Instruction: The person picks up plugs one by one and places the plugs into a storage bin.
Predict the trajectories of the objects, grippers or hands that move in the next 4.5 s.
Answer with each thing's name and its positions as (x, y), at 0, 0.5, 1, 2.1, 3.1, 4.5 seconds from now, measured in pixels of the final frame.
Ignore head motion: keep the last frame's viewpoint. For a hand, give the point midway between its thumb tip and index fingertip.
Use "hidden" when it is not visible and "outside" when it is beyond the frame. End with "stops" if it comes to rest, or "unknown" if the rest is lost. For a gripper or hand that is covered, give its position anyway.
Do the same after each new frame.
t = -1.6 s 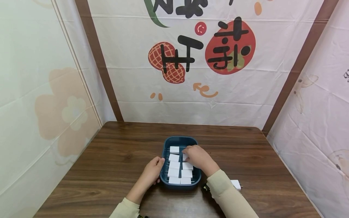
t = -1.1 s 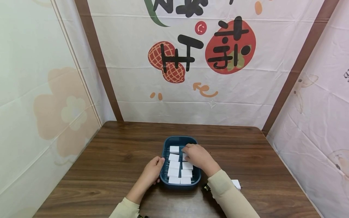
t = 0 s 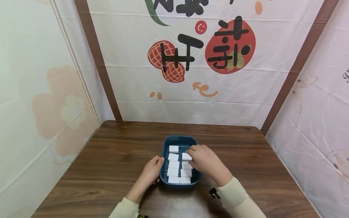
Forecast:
white plug adapter: (235, 184) (235, 184) (235, 184) (235, 184) (231, 184) (227, 174)
right hand: (180, 158) (192, 163) (203, 167) (219, 182) (224, 183) (218, 173)

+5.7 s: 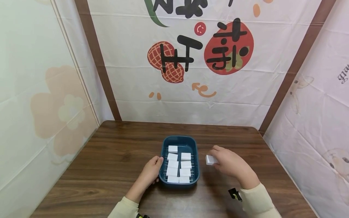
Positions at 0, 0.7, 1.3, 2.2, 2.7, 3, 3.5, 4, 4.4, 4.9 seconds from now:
white plug adapter: (211, 160) (205, 154) (201, 151) (196, 148) (194, 147) (192, 146) (189, 146) (187, 146) (186, 146) (184, 146)
right hand: (204, 160) (197, 155) (193, 151) (190, 149) (187, 147) (185, 146) (182, 146) (181, 146) stops

